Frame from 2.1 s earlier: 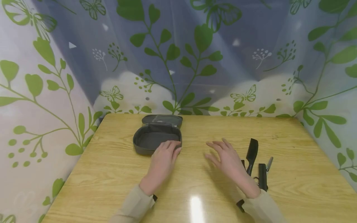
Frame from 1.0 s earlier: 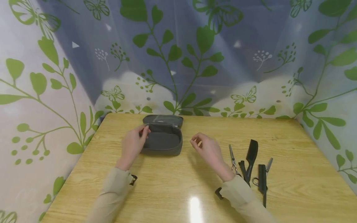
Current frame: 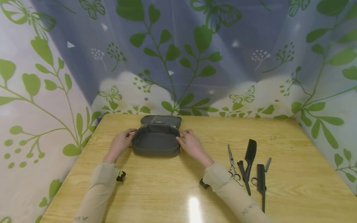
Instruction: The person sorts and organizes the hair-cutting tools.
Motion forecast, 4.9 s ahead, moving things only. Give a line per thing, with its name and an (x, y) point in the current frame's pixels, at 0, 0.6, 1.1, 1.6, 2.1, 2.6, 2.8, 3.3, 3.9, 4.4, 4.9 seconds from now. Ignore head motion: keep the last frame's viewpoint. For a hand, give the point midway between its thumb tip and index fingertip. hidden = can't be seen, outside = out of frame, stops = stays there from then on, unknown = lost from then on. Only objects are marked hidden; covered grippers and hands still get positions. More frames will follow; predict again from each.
gray zippered storage case: (157, 137) (157, 137) (157, 138) (159, 139) (161, 140) (164, 141) (165, 141) (167, 142) (170, 144) (172, 145) (175, 146)
left hand: (138, 130) (139, 131) (139, 132) (141, 133) (144, 134) (146, 134) (147, 135) (149, 136) (152, 137) (154, 138) (157, 140)
right hand: (179, 132) (179, 133) (179, 135) (181, 136) (183, 137) (185, 138) (186, 139) (189, 140) (191, 141) (193, 142) (196, 143)

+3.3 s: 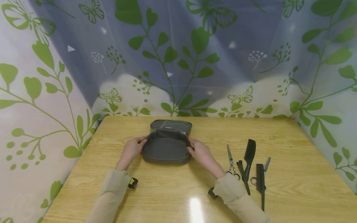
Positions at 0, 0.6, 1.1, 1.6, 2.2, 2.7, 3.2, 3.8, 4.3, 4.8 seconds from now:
gray zippered storage case: (167, 143) (169, 144) (171, 146) (174, 147) (178, 148) (180, 149) (184, 151) (188, 152) (190, 154) (191, 156)
left hand: (149, 137) (151, 138) (153, 139) (156, 141) (160, 143) (162, 144) (165, 145) (169, 148) (171, 149) (171, 152)
right hand: (188, 140) (190, 141) (192, 142) (195, 143) (200, 145) (201, 146) (205, 147) (209, 149) (211, 151) (213, 153)

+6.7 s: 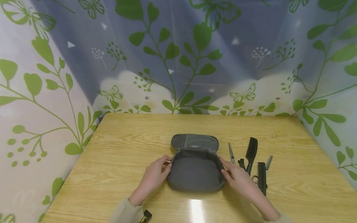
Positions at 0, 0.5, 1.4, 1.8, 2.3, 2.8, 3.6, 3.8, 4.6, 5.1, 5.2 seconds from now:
black rat-tail comb: (263, 180) (263, 180) (263, 180) (263, 180) (262, 183) (263, 183) (265, 177) (264, 175) (217, 179) (211, 185) (212, 185)
left hand: (173, 160) (173, 163) (173, 161) (173, 162) (173, 163) (173, 163) (173, 162) (172, 158) (191, 153) (195, 162) (195, 163)
right hand: (219, 161) (219, 164) (233, 159) (259, 159) (258, 163) (255, 163) (253, 154) (249, 151) (204, 159) (197, 167) (197, 168)

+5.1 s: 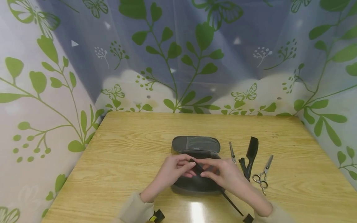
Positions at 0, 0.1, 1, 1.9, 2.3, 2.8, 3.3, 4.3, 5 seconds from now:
black rat-tail comb: (212, 180) (212, 180) (195, 168) (196, 171) stops
left hand: (196, 161) (196, 162) (176, 149) (178, 155) stops
right hand: (198, 166) (198, 166) (217, 156) (220, 161) (219, 161) (219, 161) (220, 161) (220, 161) (233, 147)

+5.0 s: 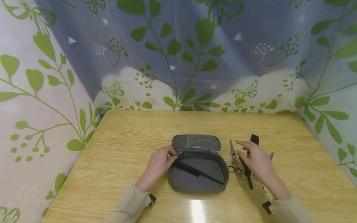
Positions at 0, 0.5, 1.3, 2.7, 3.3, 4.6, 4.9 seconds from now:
black wide comb with handle: (254, 141) (252, 152) (251, 151) (225, 153) (209, 168) (200, 165) (196, 162)
left hand: (176, 154) (176, 154) (176, 154) (181, 145) (187, 148) (179, 148) (173, 145)
right hand: (234, 145) (249, 142) (245, 139) (217, 141) (198, 161) (205, 158) (218, 156)

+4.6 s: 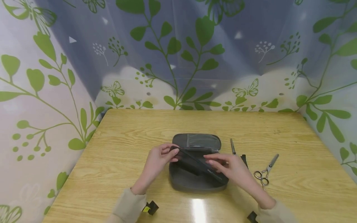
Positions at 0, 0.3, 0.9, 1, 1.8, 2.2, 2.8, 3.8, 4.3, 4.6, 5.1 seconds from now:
black wide comb with handle: (198, 164) (196, 162) (197, 169) (197, 170) (196, 168) (196, 167) (193, 165) (191, 169) stops
left hand: (179, 147) (173, 144) (180, 151) (181, 152) (176, 151) (177, 152) (176, 152) (172, 150) stops
right hand: (205, 157) (218, 155) (220, 161) (219, 161) (219, 162) (219, 161) (192, 163) (192, 166) stops

